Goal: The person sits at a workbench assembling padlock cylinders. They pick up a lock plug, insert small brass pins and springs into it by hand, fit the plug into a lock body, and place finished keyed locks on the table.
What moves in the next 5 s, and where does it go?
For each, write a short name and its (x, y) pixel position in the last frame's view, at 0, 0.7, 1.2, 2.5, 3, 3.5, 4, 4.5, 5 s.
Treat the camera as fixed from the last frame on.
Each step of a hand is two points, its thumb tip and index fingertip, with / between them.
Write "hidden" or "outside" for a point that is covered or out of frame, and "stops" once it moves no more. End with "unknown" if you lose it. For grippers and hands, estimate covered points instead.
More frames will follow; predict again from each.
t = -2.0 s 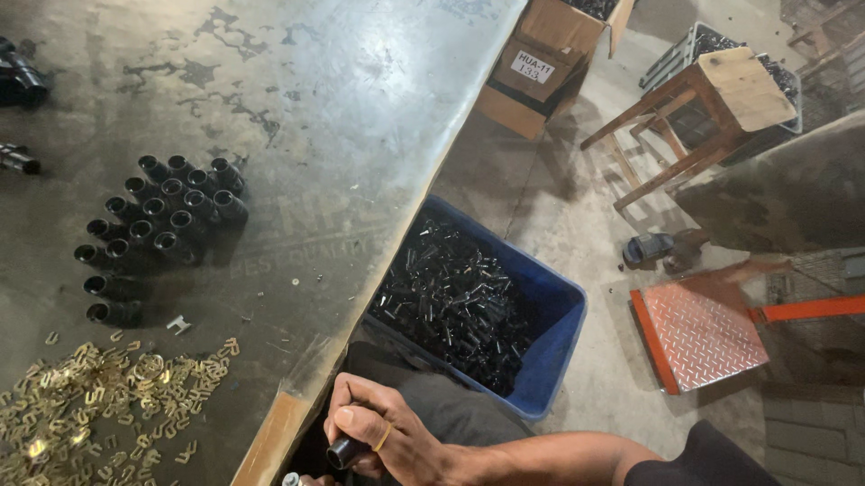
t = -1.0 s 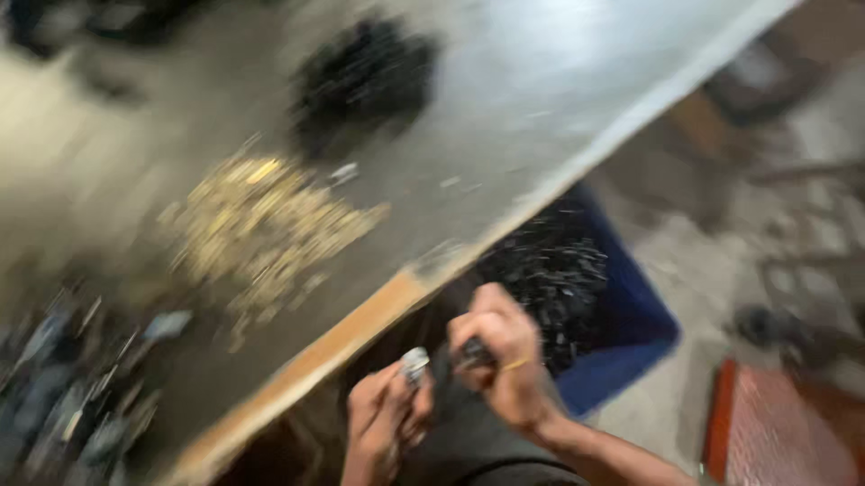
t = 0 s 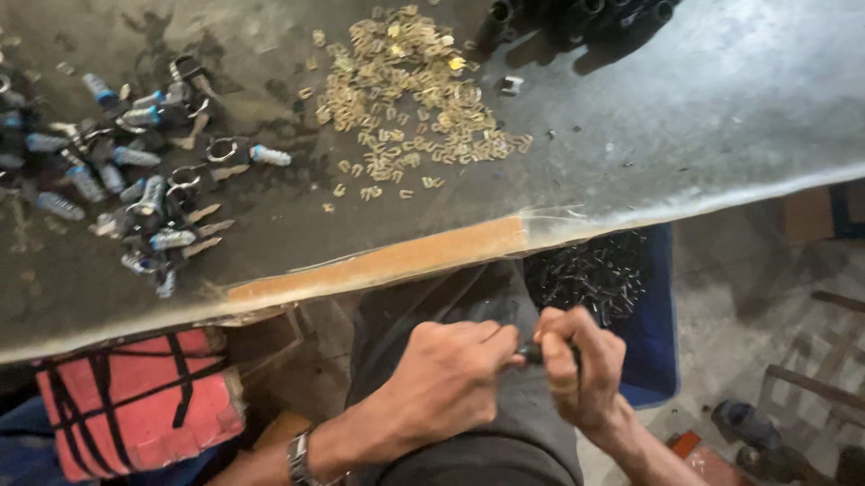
silver lock plug with key: (265, 155) (296, 180) (521, 316) (508, 313) (507, 307) (504, 314) (505, 325) (465, 343) (455, 330)
black cylindrical lock body: hidden hidden hidden hidden hidden hidden hidden outside (775, 129)
left hand: (510, 365)/(497, 359) (298, 198)/(293, 171) (441, 293)/(387, 191) (486, 329)/(487, 313) (496, 316)/(486, 302) (499, 322)/(491, 309) (498, 331)/(492, 294) (483, 364)/(486, 343) (456, 339)/(482, 316)
right hand: (557, 321)/(554, 331) (579, 311)/(582, 291) (530, 332)/(506, 318) (524, 324)/(519, 312) (538, 299)/(519, 320) (534, 315)/(516, 322) (531, 328)/(522, 332) (728, 60)/(744, 58) (736, 142)/(760, 112)

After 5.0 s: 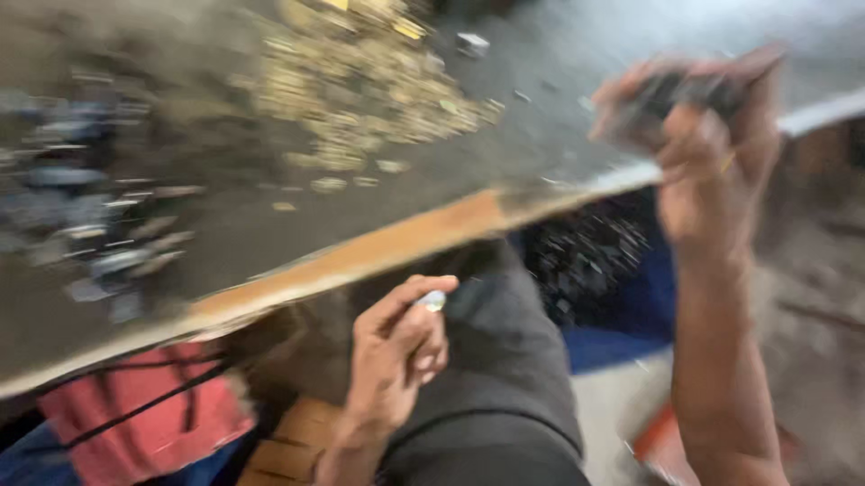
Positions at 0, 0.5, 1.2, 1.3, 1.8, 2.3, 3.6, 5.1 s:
silver lock plug with key: (432, 301) (433, 352) (466, 328) (469, 324) (474, 313) (482, 332) hidden hidden
black cylindrical lock body: (676, 103) (581, 309) (529, 308) (521, 314) (520, 306) (512, 328) hidden hidden
silver lock plug with key: hidden hidden hidden hidden hidden hidden (427, 296) (480, 284)
left hand: (428, 310)/(451, 288) (422, 344)/(443, 369) (448, 331)/(468, 362) (447, 328)/(468, 359) (461, 321)/(466, 345) (477, 346)/(464, 344) (387, 288)/(350, 231) (434, 294)/(438, 283)
right hand: (644, 117)/(667, 86) (553, 315)/(574, 285) (566, 310)/(535, 303) (556, 312)/(532, 297) (538, 297)/(528, 284) (508, 305)/(515, 307) (439, 295)/(421, 303) (486, 300)/(492, 283)

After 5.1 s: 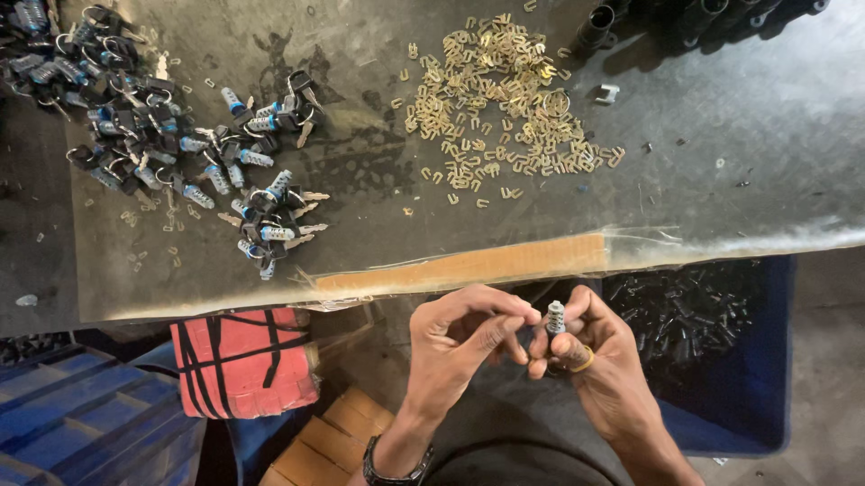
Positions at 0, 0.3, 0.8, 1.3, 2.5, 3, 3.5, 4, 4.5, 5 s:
silver lock plug with key: (556, 321) (553, 325) (556, 329) (560, 338) (458, 313) (478, 323) (537, 337) (541, 344) hidden hidden
black cylindrical lock body: hidden hidden hidden hidden (638, 157) (622, 311) (586, 326) (579, 341) hidden hidden
silver lock plug with key: (277, 186) (277, 186) (277, 186) (277, 186) (277, 186) (277, 186) (277, 186) (277, 186) (277, 186) (360, 234)
left hand: (511, 318)/(517, 308) (509, 312)/(511, 303) (535, 332)/(530, 316) (545, 347)/(541, 330) (450, 311)/(471, 305) (450, 328)/(502, 320) (519, 344)/(525, 375) (529, 359)/(507, 362) (423, 296)/(427, 271) (378, 255)/(362, 244)
right hand: (559, 337)/(567, 323) (559, 342)/(568, 326) (561, 344)/(571, 334) (554, 359)/(577, 342) (627, 153)/(674, 137) (677, 329)/(626, 293) (621, 303)/(603, 302) (584, 319)/(589, 324) (688, 327)/(680, 332) (547, 356)/(564, 315)

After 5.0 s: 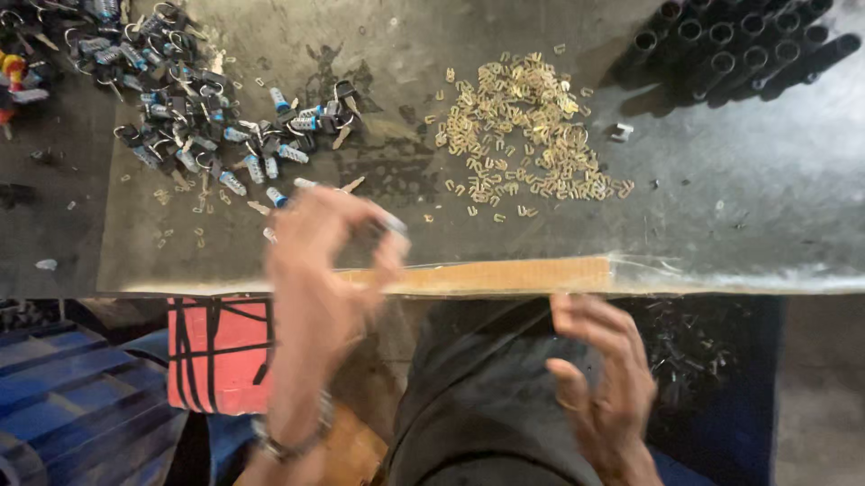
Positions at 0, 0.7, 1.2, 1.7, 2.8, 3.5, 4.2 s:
silver lock plug with key: (385, 224) (556, 330) (550, 339) (551, 344) (556, 370) (487, 334) (523, 304)
black cylindrical lock body: hidden hidden hidden hidden (849, 51) (822, 73) (722, 325)
left hand: (401, 244)/(388, 231) (474, 303)/(469, 282) (518, 343)/(518, 328) (528, 345)/(528, 328) (564, 380)/(565, 353) (493, 341)/(494, 333) (511, 317)/(541, 285)
right hand: (552, 355)/(570, 319) (565, 345)/(542, 320) (544, 357)/(554, 335) (544, 364)/(563, 343) (571, 378)/(599, 348) (806, 84)/(847, 57) (743, 331)/(701, 307)

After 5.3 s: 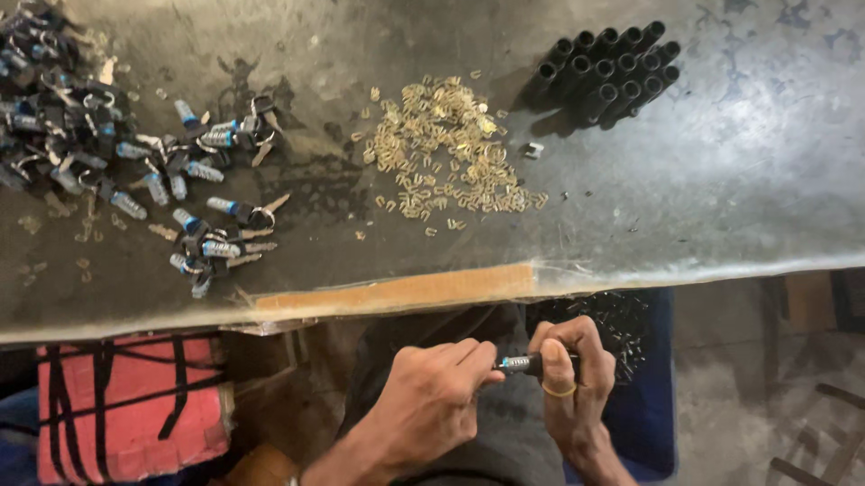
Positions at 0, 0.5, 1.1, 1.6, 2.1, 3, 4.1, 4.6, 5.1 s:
silver lock plug with key: (224, 207) (224, 207) (407, 274) (531, 339) (498, 327) (495, 331) (500, 354) (458, 358) (428, 335)
left hand: (490, 380)/(476, 379) (374, 277)/(373, 248) (386, 304)/(393, 300) (459, 321)/(437, 240) (435, 337)/(430, 324) (463, 335)/(464, 322) (490, 357)/(490, 333) (459, 368)/(455, 346) (431, 342)/(432, 332)
right hand: (550, 337)/(549, 347) (615, 336)/(615, 332) (485, 341)/(434, 333) (521, 362)/(499, 344) (510, 343)/(486, 328) (504, 345)/(497, 327) (501, 374)/(504, 360) (588, 129)/(634, 117) (602, 142)/(632, 124)

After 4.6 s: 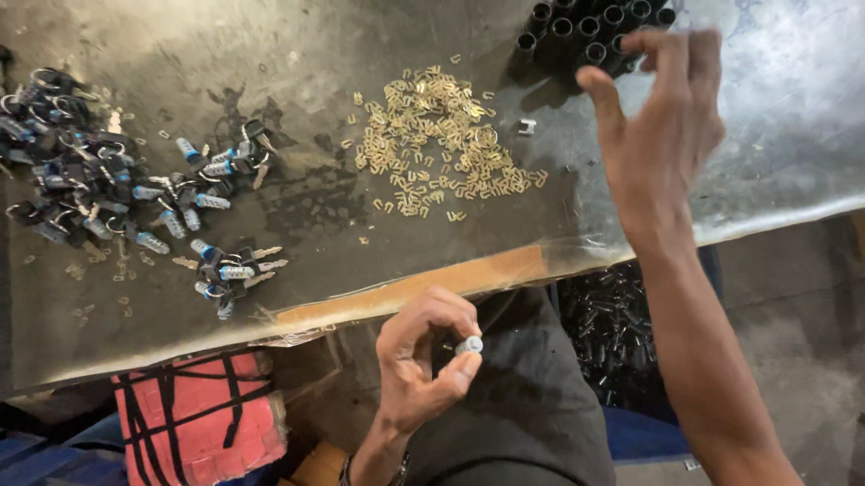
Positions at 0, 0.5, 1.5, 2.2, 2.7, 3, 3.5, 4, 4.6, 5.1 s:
silver lock plug with key: (470, 346) (441, 325) (513, 334) (531, 359) hidden hidden hidden hidden (522, 345) (455, 250)
black cylindrical lock body: hidden (605, 80) (558, 336) (555, 353) (627, 356) (622, 352) (555, 314) (536, 315) (578, 351) (525, 258)
left hand: (474, 355)/(466, 334) (444, 331)/(445, 321) (493, 340)/(496, 376) (515, 378)/(511, 366) (406, 322)/(409, 299) (370, 335)/(371, 329) (479, 282)/(476, 267) (478, 296)/(475, 283) (507, 357)/(503, 332) (456, 264)/(451, 242)
right hand: (580, 88)/(628, 66) (596, 100)/(625, 74) (588, 310)/(576, 311) (558, 329)/(564, 333) (640, 322)/(630, 337) (634, 320)/(635, 336) (565, 290)/(562, 302) (525, 299)/(522, 295) (534, 358)/(532, 330) (476, 251)/(471, 245)

